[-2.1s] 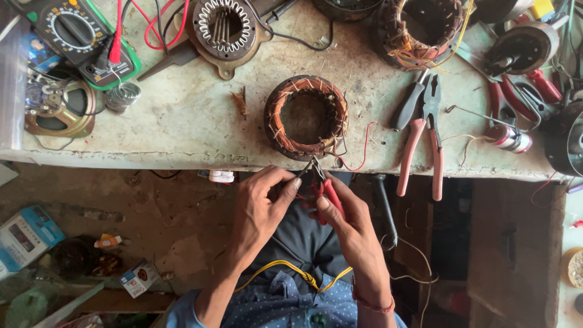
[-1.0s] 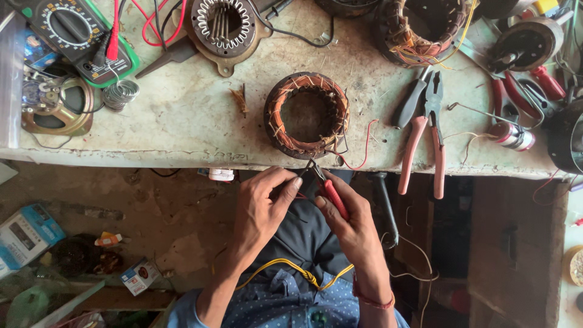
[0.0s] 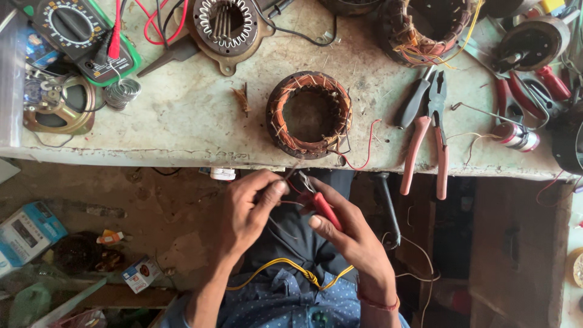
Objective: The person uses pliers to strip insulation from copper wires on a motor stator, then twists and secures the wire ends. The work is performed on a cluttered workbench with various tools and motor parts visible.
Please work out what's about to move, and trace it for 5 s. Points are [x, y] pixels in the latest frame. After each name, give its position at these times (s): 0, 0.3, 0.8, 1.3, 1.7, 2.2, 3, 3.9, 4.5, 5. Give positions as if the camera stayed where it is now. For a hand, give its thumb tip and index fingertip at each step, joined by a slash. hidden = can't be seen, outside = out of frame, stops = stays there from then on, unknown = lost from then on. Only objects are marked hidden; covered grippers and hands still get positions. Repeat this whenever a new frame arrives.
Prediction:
red-handled wire cutters: [318, 200] [329, 203] [337, 202] [343, 205] [335, 213] [331, 213] [341, 213] [375, 191] [351, 178] [344, 174]
red and black wire offcuts: [284, 183] [261, 177] [285, 185] outside [244, 88] stops
thin black lead wire: [348, 146] [348, 146] [348, 146] [348, 146] [348, 146] [348, 146] [346, 143] [354, 116] [372, 100] [360, 114]
left hand: [281, 183]/[281, 189] [263, 169]/[260, 168] [282, 185]/[283, 172] [252, 30]/outside [320, 143]/[324, 123] [333, 132]/[334, 130] [335, 139]/[339, 127] [338, 136]/[336, 127] [329, 137]/[326, 130] [325, 138]/[326, 130]
right hand: [310, 220]/[310, 181] [318, 228]/[321, 185] [325, 226]/[331, 184] [329, 227]/[336, 185] [324, 233]/[328, 194] [322, 235]/[327, 196] [372, 219]/[326, 194] [400, 195]/[356, 171] [372, 172]/[332, 167] [363, 174]/[331, 158]

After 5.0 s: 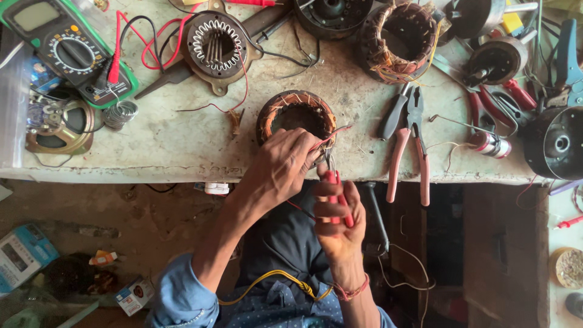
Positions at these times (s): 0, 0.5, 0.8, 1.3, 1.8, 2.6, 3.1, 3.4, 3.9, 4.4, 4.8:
red-handled wire cutters: [334, 185] [328, 187] [330, 184] [329, 180] [331, 181] [325, 195] [327, 195] [324, 192] [356, 185] [371, 136] [366, 145]
thin black lead wire: [346, 128] [361, 125] [355, 129] [367, 129] [364, 130] [363, 127] [365, 130] [361, 130] [358, 132] [352, 166] [351, 160]
left hand: [314, 151]/[315, 143] [317, 152]/[313, 147] [317, 152]/[313, 147] [316, 152]/[312, 146] [316, 149]/[310, 147] [313, 147]/[309, 143] [317, 137]/[311, 135] [310, 134]/[304, 133] [319, 136]/[314, 135] [309, 197]/[321, 176] [295, 169]/[315, 150]
right hand: [352, 184]/[321, 170] [345, 187]/[314, 171] [353, 180]/[316, 171] [353, 171]/[315, 176] [352, 173]/[326, 187] [349, 185]/[304, 192] [349, 187]/[311, 192] [348, 186]/[313, 178] [373, 192]/[338, 171] [350, 143]/[381, 122] [332, 161]/[329, 148]

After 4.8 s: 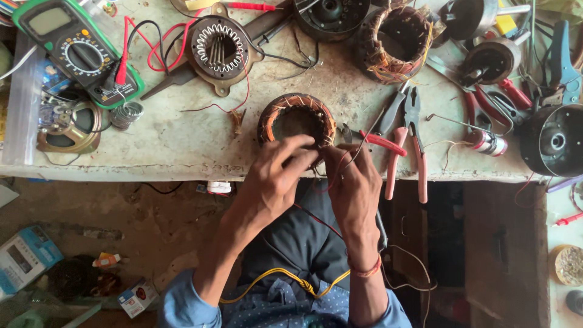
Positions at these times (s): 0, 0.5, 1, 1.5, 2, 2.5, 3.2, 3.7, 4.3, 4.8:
thin black lead wire: [351, 159] [354, 163] [354, 163] [351, 152] [341, 177] hidden hidden hidden hidden hidden
left hand: [296, 168]/[315, 150] [317, 155]/[322, 140] [316, 157]/[318, 136] [315, 154]/[315, 140] [317, 155]/[323, 136] [317, 154]/[321, 134] [313, 147]/[320, 130] [316, 148]/[321, 135] [318, 144]/[324, 134] [324, 139]/[328, 130]
right hand: [332, 160]/[328, 148] [357, 158]/[359, 150] [343, 153]/[345, 150] [329, 157]/[329, 148] [427, 153]/[412, 164] [336, 143]/[339, 134] [327, 147]/[333, 142] [372, 136]/[374, 133] [363, 145]/[357, 146] [367, 133]/[362, 147]

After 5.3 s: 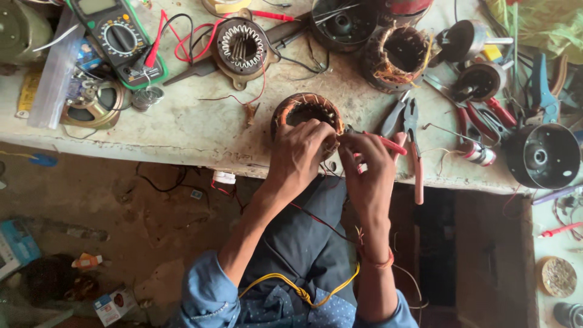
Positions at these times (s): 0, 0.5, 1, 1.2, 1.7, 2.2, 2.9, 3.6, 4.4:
copper-wound motor stator: [307, 125] [309, 125] [310, 125] [311, 128] [310, 133] [309, 137] [311, 141] [307, 145] [304, 142]
left hand: [321, 141]/[331, 132] [323, 146]/[330, 132] [324, 150]/[333, 130] [326, 154]/[334, 132] [322, 161]/[331, 140] [322, 171]/[330, 138] [339, 168]/[344, 152] [311, 146]/[318, 132] [322, 165]/[325, 154]
right hand: [341, 143]/[343, 134] [344, 150]/[343, 145] [348, 146]/[348, 137] [352, 151]/[356, 145] [349, 156]/[348, 153] [345, 158]/[346, 155] [356, 158]/[344, 166] [358, 164]/[342, 174] [342, 171]/[344, 166]

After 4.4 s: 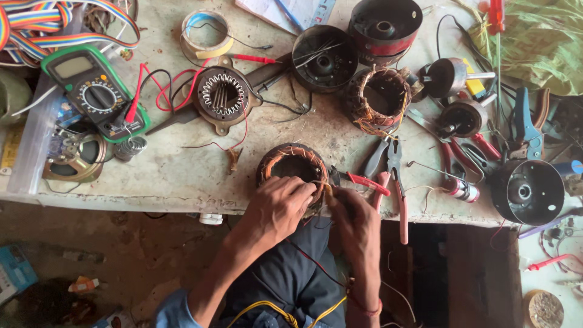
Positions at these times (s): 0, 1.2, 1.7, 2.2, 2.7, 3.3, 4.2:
crumpled orange insulation tape scrap: [328, 193] [423, 170] stops
thin black lead wire: hidden [332, 190] [314, 207] [309, 212] [306, 208] [294, 222] [281, 228]
left hand: [311, 198]/[314, 187] [278, 201]/[290, 189] [297, 216]/[297, 209] [311, 209]/[314, 213] [309, 210]/[312, 212] [296, 230]/[298, 226] [279, 236]/[279, 228]
right hand: [331, 200]/[334, 194] [351, 194]/[354, 186] [323, 224]/[325, 220] [310, 231]/[315, 220] [312, 204]/[315, 198] [301, 215]/[294, 212] [289, 218]/[291, 224]

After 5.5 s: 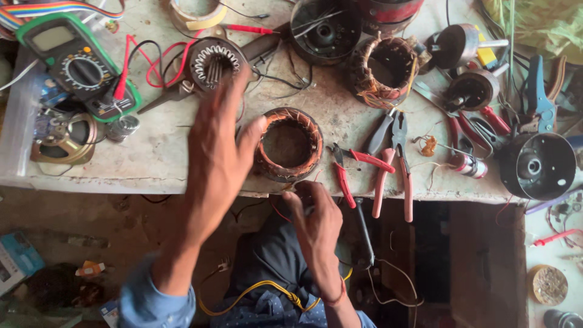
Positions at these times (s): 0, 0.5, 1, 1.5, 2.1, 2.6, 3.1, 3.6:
left hand: [262, 117]/[241, 72] [293, 194]/[292, 185] [303, 191]/[305, 187] [300, 190]/[305, 192] [304, 201]/[305, 200] [300, 208]/[301, 201] [300, 209]/[296, 200] [294, 207]/[290, 197]
right hand: [287, 194]/[301, 187] [300, 203]/[303, 192] [303, 204]/[306, 195] [308, 199]/[310, 197] [311, 214]/[317, 200] [302, 195]/[307, 191] [316, 208]/[318, 194] [289, 236]/[290, 228]

